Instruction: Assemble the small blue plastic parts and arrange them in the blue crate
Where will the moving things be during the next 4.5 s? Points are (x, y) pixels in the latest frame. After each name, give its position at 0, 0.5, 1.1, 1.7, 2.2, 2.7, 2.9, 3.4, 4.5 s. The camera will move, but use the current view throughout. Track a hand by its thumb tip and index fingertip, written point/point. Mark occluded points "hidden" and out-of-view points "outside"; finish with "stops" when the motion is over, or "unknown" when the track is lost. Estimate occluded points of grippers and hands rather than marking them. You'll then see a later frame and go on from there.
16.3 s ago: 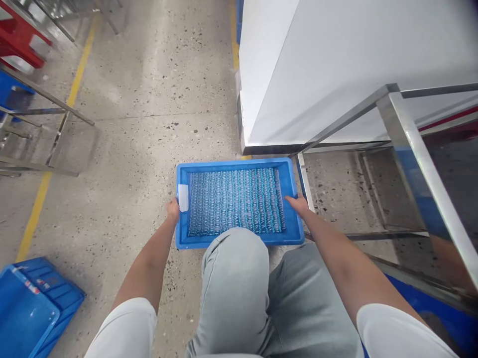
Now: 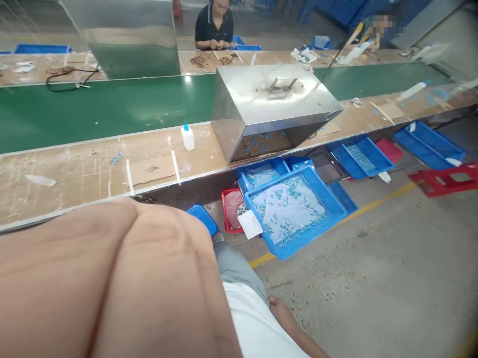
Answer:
bunch of small blue plastic parts: (114, 160) (114, 160) (114, 160) (114, 161) (105, 165) (236, 249) (312, 280) (352, 267) (409, 195)
bunch of small blue plastic parts: (119, 157) (119, 157) (119, 157) (124, 159) (134, 156) (259, 291) (320, 349) (406, 302) (463, 213)

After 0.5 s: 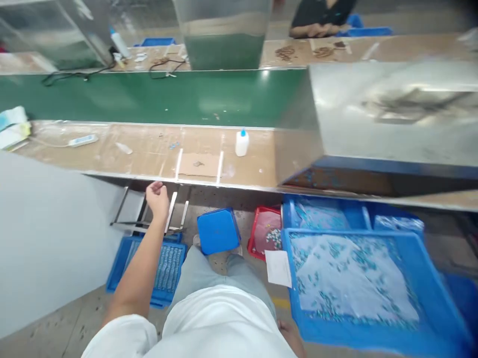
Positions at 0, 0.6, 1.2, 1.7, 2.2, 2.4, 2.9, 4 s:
bunch of small blue plastic parts: (172, 146) (172, 146) (171, 146) (162, 150) (249, 294) outside outside outside
bunch of small blue plastic parts: (176, 145) (176, 145) (180, 145) (185, 149) outside outside outside outside
left hand: (165, 186)/(160, 181) (174, 151)/(173, 143) (176, 148)/(177, 148) (165, 147)/(167, 149) (261, 292)/(257, 286) outside outside outside

